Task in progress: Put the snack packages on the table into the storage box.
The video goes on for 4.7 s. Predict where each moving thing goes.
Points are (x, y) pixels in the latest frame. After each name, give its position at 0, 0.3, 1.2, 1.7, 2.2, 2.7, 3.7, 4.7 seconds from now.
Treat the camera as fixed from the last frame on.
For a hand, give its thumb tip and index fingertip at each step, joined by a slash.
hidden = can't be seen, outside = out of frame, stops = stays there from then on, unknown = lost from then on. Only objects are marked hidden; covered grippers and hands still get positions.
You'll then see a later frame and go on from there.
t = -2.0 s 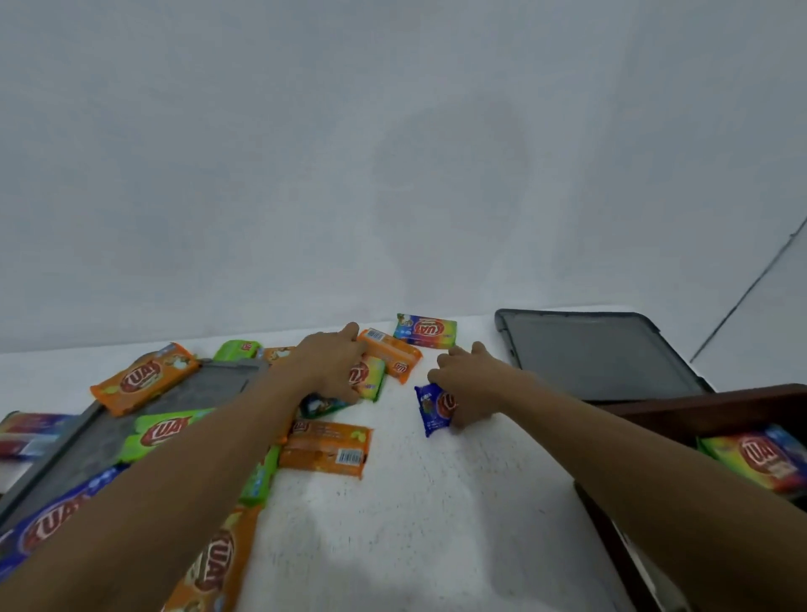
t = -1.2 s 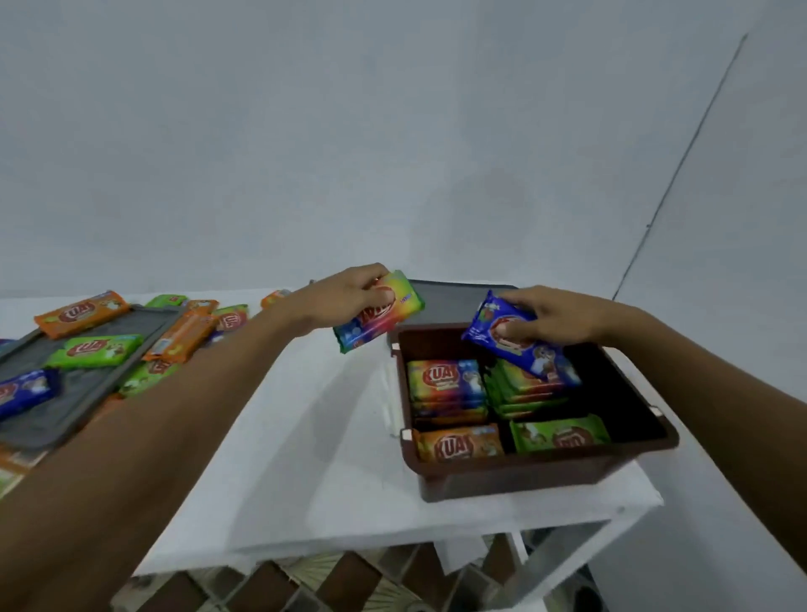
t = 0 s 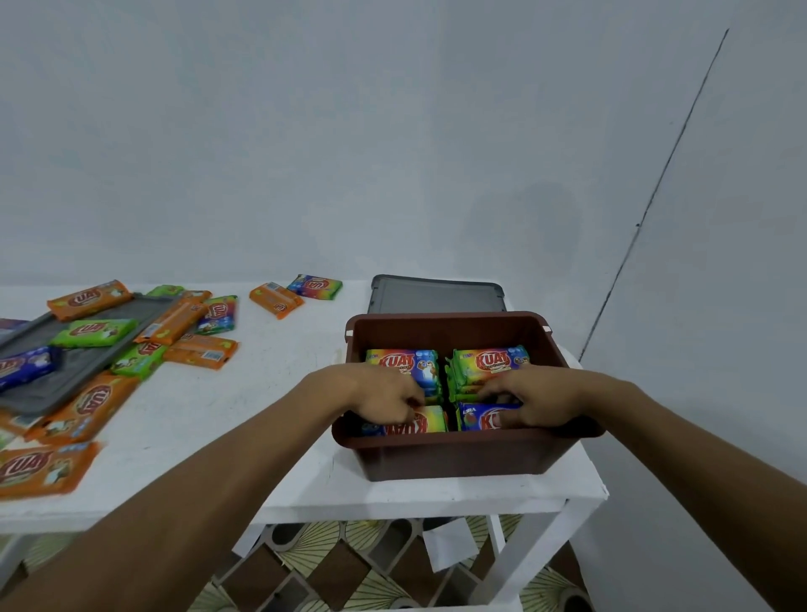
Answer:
blue snack packet: (489, 418) (420, 420) stops
orange snack packet: (275, 299) (275, 299) (275, 299) (278, 302) (252, 276) (309, 272) (417, 356) (333, 361)
rainbow snack packet: (315, 286) (315, 286) (315, 286) (315, 289) (326, 295) (410, 270) (487, 357) (411, 359)
left hand: (415, 410)/(426, 400) (420, 400)/(422, 395) (281, 324)/(295, 299) (269, 315)/(280, 289) (249, 258)/(243, 278) (309, 243)/(308, 275) (416, 381)/(414, 339) (325, 390)/(326, 342)
right hand: (491, 416)/(469, 394) (493, 388)/(476, 380) (339, 273)/(328, 280) (316, 304)/(316, 284) (308, 306)/(316, 273) (397, 264)/(395, 250) (484, 372)/(472, 343) (405, 378)/(407, 344)

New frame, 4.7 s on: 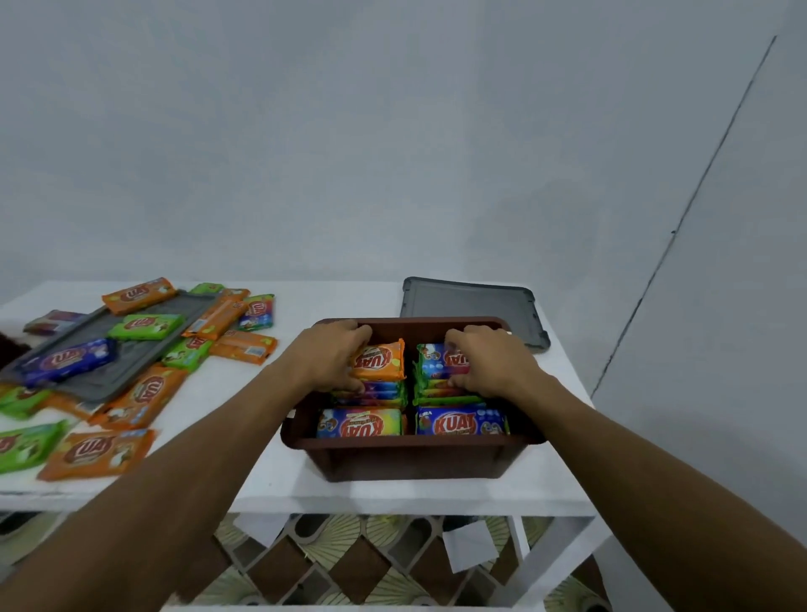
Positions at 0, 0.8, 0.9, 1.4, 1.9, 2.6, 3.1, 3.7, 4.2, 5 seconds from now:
orange snack packet: (97, 453) (97, 453) (100, 457) (116, 440) (128, 413) (153, 396) (274, 344) (363, 417) (371, 417) (362, 427)
orange snack packet: (243, 346) (243, 346) (243, 346) (243, 346) (237, 371) (229, 344) (418, 351) (462, 413) (457, 416) (471, 426)
left hand: (367, 389)/(368, 342) (144, 425)/(154, 404) (121, 451)/(147, 411) (110, 468)/(130, 415) (130, 436)/(141, 383) (150, 419)/(166, 367) (296, 334)/(303, 313) (383, 407)/(381, 397) (381, 406)/(387, 401) (379, 340)/(387, 339)
right hand: (444, 379)/(446, 346) (238, 353)/(243, 347) (227, 369)/(232, 347) (236, 386)/(253, 364) (219, 388)/(240, 360) (210, 346)/(214, 341) (396, 322)/(405, 343) (444, 400)/(433, 398) (442, 393)/(444, 402) (449, 337)/(444, 337)

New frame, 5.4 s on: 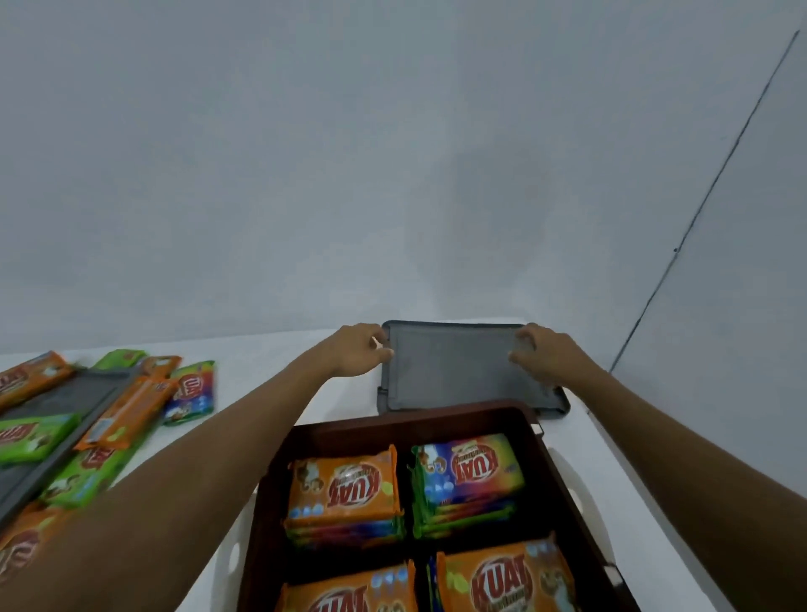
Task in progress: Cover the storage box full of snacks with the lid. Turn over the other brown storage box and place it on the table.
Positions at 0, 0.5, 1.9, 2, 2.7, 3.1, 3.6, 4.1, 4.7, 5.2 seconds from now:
gray box lid: (464, 366) (439, 336) (420, 462) (421, 463) (421, 469) (418, 472) (415, 462) (416, 418) (426, 393) (426, 393)
brown storage box: (422, 517) (422, 517) (422, 517) (422, 517) (422, 517) (422, 517) (422, 588) (421, 515) (415, 460) (415, 460)
left hand: (391, 349)/(385, 342) (363, 290)/(361, 316) (279, 462)/(263, 457) (279, 463)/(255, 467) (278, 478)/(267, 484) (276, 482)/(272, 500) (269, 443)/(289, 442) (282, 395)/(297, 399) (182, 492)/(181, 434) outside
right hand: (510, 353)/(517, 338) (510, 308)/(522, 310) (517, 446)/(545, 418) (516, 450)/(546, 430) (535, 429)/(548, 437) (538, 466)/(535, 467) (535, 435)/(530, 450) (521, 393)/(531, 387) (295, 467)/(307, 412) outside

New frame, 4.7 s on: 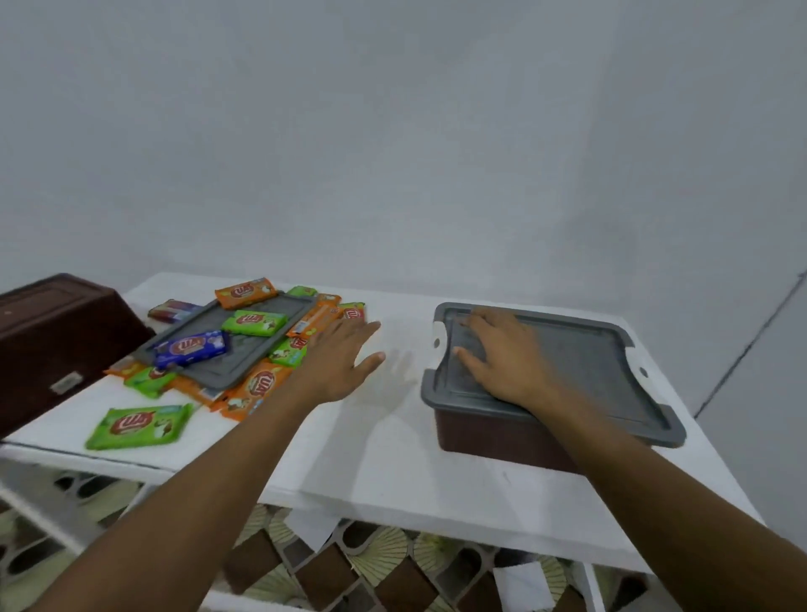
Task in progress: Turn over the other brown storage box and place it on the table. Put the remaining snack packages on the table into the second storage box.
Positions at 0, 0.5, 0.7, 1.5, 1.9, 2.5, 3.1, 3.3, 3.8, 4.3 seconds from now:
gray box lid: (230, 337) (230, 337) (224, 335) (281, 347) stops
brown storage box: (61, 347) (61, 347) (61, 347) (61, 347) (61, 347) (67, 357) (66, 340) (33, 295) (81, 359) (75, 364)
blue snack packet: (192, 347) (192, 347) (192, 347) (253, 359) stops
orange snack packet: (246, 291) (246, 291) (246, 291) (299, 302) stops
green snack packet: (255, 322) (255, 322) (255, 322) (310, 336) stops
left hand: (380, 351)/(376, 322) (167, 377)/(167, 347) (167, 384)/(165, 345) (224, 396)/(233, 357) (221, 380)/(223, 348) (45, 354)/(33, 307) outside outside outside (22, 306)/(31, 284)
right hand: (456, 347)/(462, 320) (226, 374)/(243, 342) (188, 382)/(212, 348) (238, 404)/(274, 375) (198, 435)/(237, 390) (136, 361)/(156, 336) (34, 362)/(80, 336) (10, 289)/(57, 268) (122, 294)/(151, 293) (156, 314)/(159, 319)

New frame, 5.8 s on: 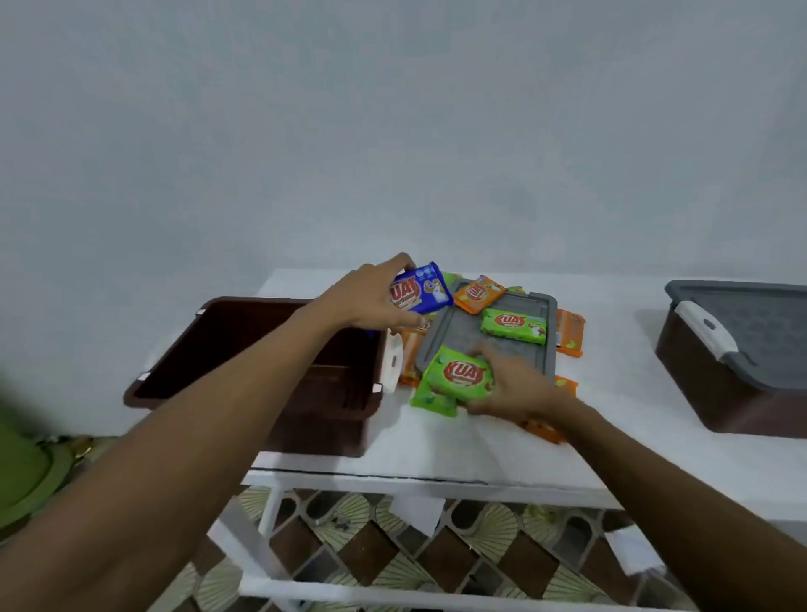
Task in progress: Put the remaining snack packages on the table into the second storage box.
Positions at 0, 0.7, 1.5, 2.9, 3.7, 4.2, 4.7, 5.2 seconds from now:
blue snack packet: (416, 290) (273, 372) (279, 369) (273, 367) stops
green snack packet: (460, 375) (332, 370) stops
orange snack packet: (478, 294) (478, 294) (478, 294) (495, 301) (256, 329) (247, 403) stops
green snack packet: (513, 326) (513, 326) (513, 326) (540, 350) (336, 310) (316, 403) (320, 410) (320, 410)
left hand: (425, 323)/(415, 276) (257, 393)/(277, 352) (264, 378)/(278, 364) (492, 321)/(475, 280) (276, 315)/(274, 325) (261, 400)/(270, 402) (274, 379)/(276, 382) (331, 269)/(337, 271)
right hand: (463, 411)/(464, 358) (339, 385)/(343, 352) (342, 380)/(349, 367) (546, 374)/(547, 333) (327, 292)/(335, 300) (329, 393)/(323, 392) (329, 371)/(318, 378) (405, 278)/(396, 282)

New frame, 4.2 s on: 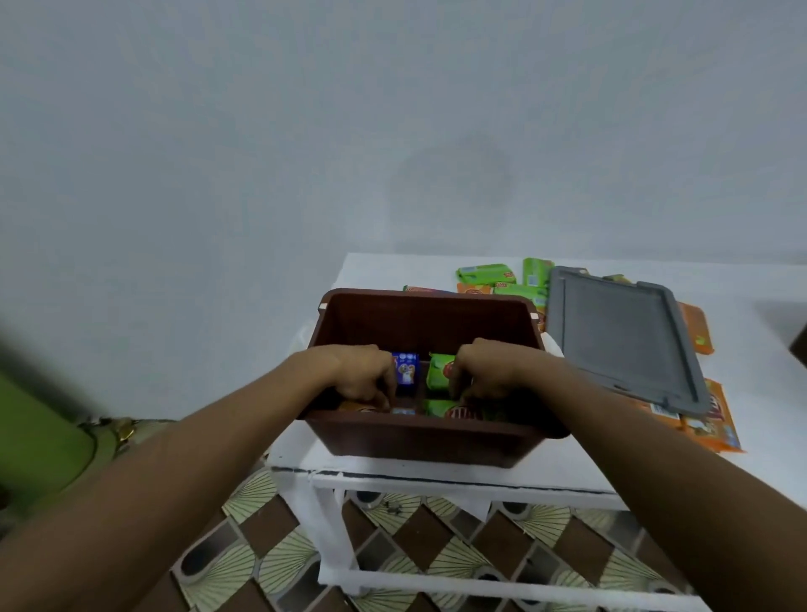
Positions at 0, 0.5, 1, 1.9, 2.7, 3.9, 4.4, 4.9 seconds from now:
rainbow snack packet: (430, 293) (430, 293) (430, 293) (433, 262) (400, 267) (399, 364) (399, 362) hidden
green snack packet: (485, 274) (485, 274) (485, 274) (485, 255) (488, 299) (458, 366) (459, 365) (477, 371)
left hand: (388, 404)/(393, 405) (404, 382)/(403, 385) (454, 259)/(458, 261) (418, 263)/(424, 255) (401, 293)/(405, 245) (385, 385)/(410, 335) (385, 384)/(390, 342) (532, 327)/(519, 322)
right hand: (462, 396)/(450, 394) (465, 373)/(449, 380) (533, 269)/(521, 273) (491, 263)/(489, 251) (480, 276)/(465, 301) (466, 380)/(457, 347) (466, 374)/(467, 345) (671, 370)/(646, 353)

